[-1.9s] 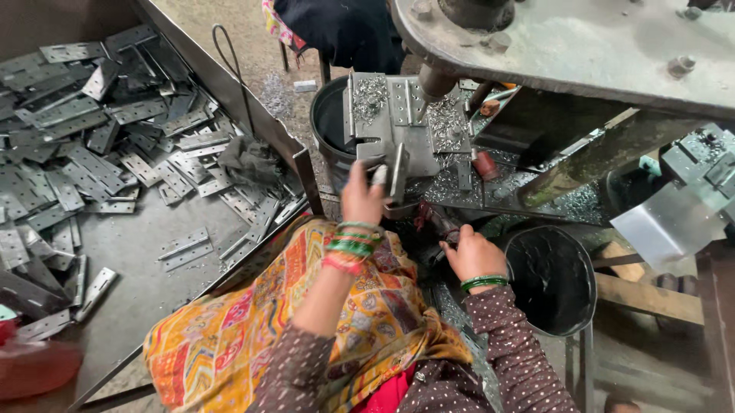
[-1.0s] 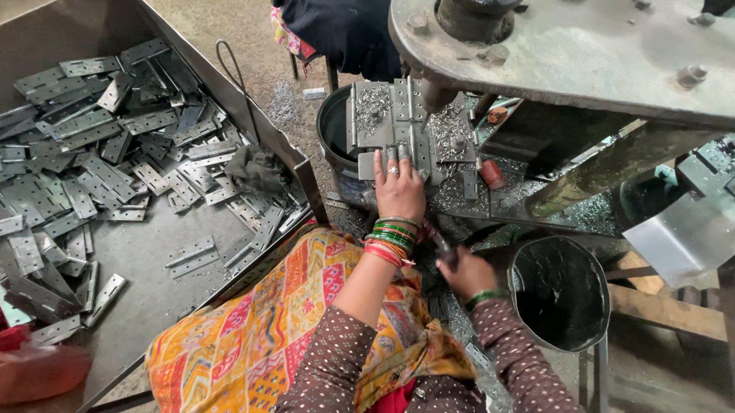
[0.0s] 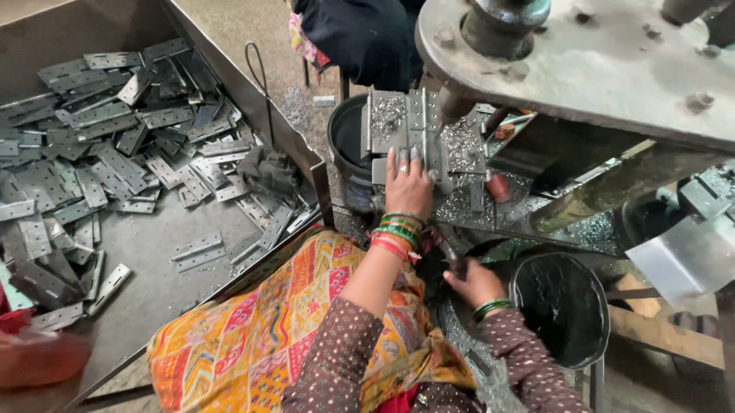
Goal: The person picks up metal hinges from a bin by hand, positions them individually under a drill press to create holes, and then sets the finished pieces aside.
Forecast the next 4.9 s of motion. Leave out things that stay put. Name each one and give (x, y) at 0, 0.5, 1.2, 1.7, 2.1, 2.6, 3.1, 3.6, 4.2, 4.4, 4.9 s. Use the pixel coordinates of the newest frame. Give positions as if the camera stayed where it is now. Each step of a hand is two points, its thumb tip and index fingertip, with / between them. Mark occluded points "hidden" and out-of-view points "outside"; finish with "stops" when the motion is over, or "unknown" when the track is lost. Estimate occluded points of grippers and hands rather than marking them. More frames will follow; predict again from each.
drill press lever handle: (452, 259) (449, 264) (451, 264) (453, 270) (453, 255) (453, 259) (454, 258) (456, 260) (457, 267) (448, 275) (454, 271)
steel hinge: (424, 150) (426, 142) (419, 142) (426, 126) hidden hidden hidden hidden hidden hidden hidden
steel hinge: hidden hidden hidden hidden (432, 189) (411, 172) (422, 171) (425, 164) (427, 160) (429, 155) (427, 144)
left hand: (429, 174)/(419, 170) (425, 174)/(420, 173) (422, 172)/(414, 173) (422, 156)/(420, 160) (431, 211)/(425, 195) (451, 179)/(445, 172) (416, 196)/(408, 182) (429, 188)/(423, 172) (427, 188)/(424, 182) (426, 183)/(423, 177) (426, 179)/(421, 176)

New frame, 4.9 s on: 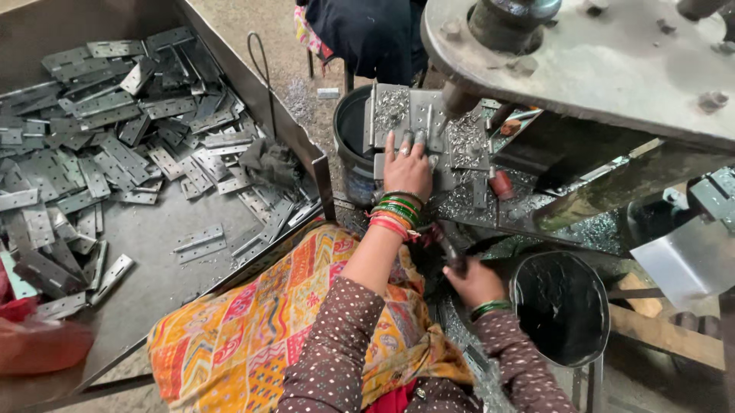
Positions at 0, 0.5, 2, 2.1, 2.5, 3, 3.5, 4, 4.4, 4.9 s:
drill press lever handle: (455, 257) (459, 254) hidden hidden (477, 249) (460, 241) (453, 244) (451, 252) (456, 244) (452, 250)
steel hinge: (428, 126) (427, 119) (423, 116) (423, 116) (423, 116) (423, 116) (423, 116) (419, 97) (420, 95) (417, 101)
steel hinge: hidden hidden (120, 259) (161, 232) (235, 220) (272, 188) (428, 170) (423, 140) stops
folded steel hinge: hidden hidden hidden (107, 298) (132, 274) stops
folded steel hinge: hidden hidden hidden hidden (187, 237) (197, 225) stops
left hand: (427, 162)/(422, 160) (424, 159)/(422, 160) (136, 255)/(117, 254) (164, 237)/(165, 236) (223, 231)/(228, 228) (277, 198)/(272, 186) (426, 200)/(420, 181) (425, 164)/(416, 153) (426, 170)/(420, 162) (419, 167)/(413, 161)

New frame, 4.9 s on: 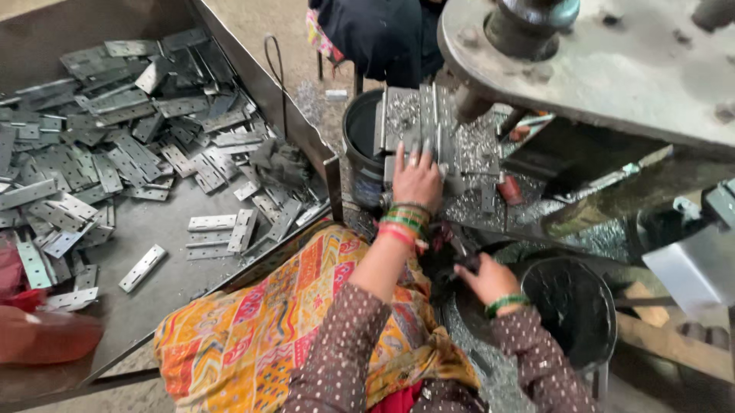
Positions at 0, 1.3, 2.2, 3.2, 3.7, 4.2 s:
drill press lever handle: (465, 255) (458, 260) (461, 248) (462, 252) (455, 258) (447, 266)
steel hinge: (439, 145) (439, 118) hidden hidden hidden hidden
steel hinge: hidden hidden (448, 179) (435, 155) stops
left hand: (436, 171)/(430, 165) (434, 152)/(428, 151) (441, 196)/(444, 188) (449, 173)/(430, 158) (434, 179)/(430, 175) (429, 183)/(425, 173)
right hand: (460, 270)/(478, 267) (451, 272)/(467, 274) (453, 261)/(472, 258) (454, 265)/(476, 265) (446, 269)/(463, 265) (440, 279)/(458, 270)

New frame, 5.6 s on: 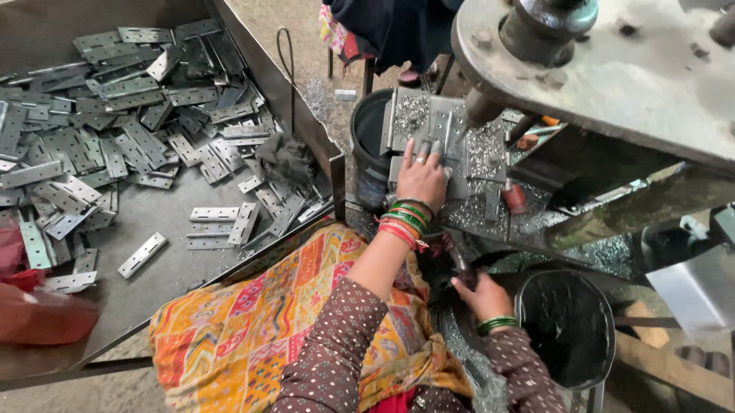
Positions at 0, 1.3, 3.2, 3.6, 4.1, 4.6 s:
drill press lever handle: (463, 268) (468, 270) hidden (475, 256) (472, 253) (479, 259)
steel hinge: (447, 134) (453, 127) (446, 112) (446, 112) (446, 112) (457, 118)
steel hinge: (243, 223) (243, 223) (313, 234) (437, 172) (435, 163) (455, 163)
left hand: (443, 171)/(437, 170) (448, 160)/(444, 155) (317, 225)/(311, 207) (436, 180)/(436, 165) (427, 183)/(423, 175) (468, 184)/(451, 177)
right hand: (455, 281)/(473, 279) (459, 281)/(478, 283) (471, 266)/(498, 272) (465, 270)/(488, 269) stops

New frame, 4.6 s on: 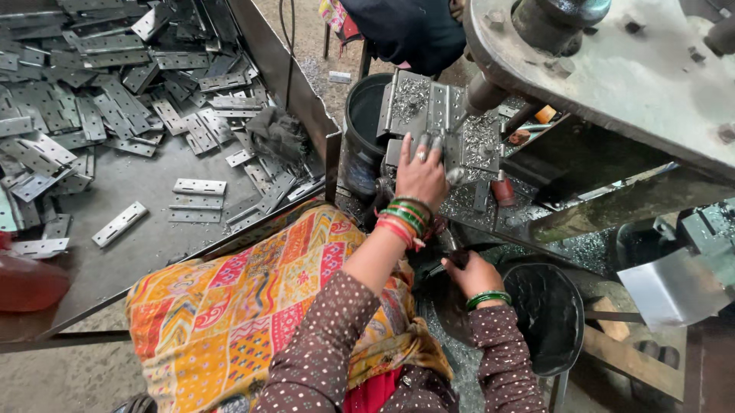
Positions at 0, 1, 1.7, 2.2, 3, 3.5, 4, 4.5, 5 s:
drill press lever handle: (454, 249) (450, 252) (437, 261) (448, 260) (450, 255) (449, 252) (449, 250) (442, 255) (450, 246)
steel hinge: (446, 108) (453, 90) hidden hidden hidden hidden hidden hidden hidden
steel hinge: (444, 151) (448, 132) (447, 122) (447, 118) hidden hidden hidden hidden hidden
steel hinge: hidden hidden hidden hidden (437, 185) (442, 154) (442, 156) (438, 140) (439, 144)
left hand: (453, 174)/(436, 166) (442, 152)/(438, 153) (437, 153)/(431, 154) (437, 152)/(432, 155) (440, 209)/(442, 189) (450, 162)/(448, 152) (439, 182)/(433, 169) (438, 165)/(429, 158) (439, 169)/(433, 166)
right hand: (444, 260)/(460, 259) (438, 265)/(456, 266) (429, 271)/(442, 270) (436, 271)/(452, 270) (440, 266)/(456, 266) (440, 261)/(456, 266) (438, 261)/(455, 262) (434, 264)/(449, 264) (440, 260)/(459, 261)

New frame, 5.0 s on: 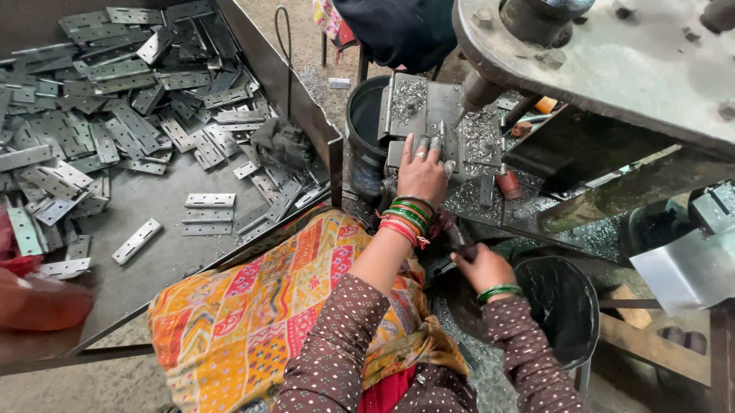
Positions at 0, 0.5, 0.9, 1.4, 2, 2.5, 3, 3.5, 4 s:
drill press lever handle: (462, 243) (459, 250) (449, 256) (447, 258) (451, 256) (470, 248) (473, 252) (459, 251) (427, 233)
steel hinge: (442, 143) (444, 144) (440, 131) (439, 121) (444, 107) (426, 108) (405, 109) stops
folded steel hinge: (210, 200) (210, 200) (210, 200) (210, 200) (210, 200) (210, 200) (215, 201) (202, 196) (312, 142)
left hand: (443, 169)/(437, 166) (442, 167)/(437, 165) (439, 163)/(434, 161) (434, 156)/(429, 158) (439, 145)/(439, 146) (297, 195)/(292, 187) (209, 207)/(218, 182) (214, 200)/(213, 198) (309, 169)/(307, 155)
right hand: (453, 258)/(473, 258) (451, 265)/(466, 264) (442, 267)/(461, 262) (439, 269)/(456, 267) (442, 267)/(457, 265) (459, 261)/(476, 269) (459, 264)/(479, 273) (445, 261)/(461, 269) (421, 250)/(438, 250)

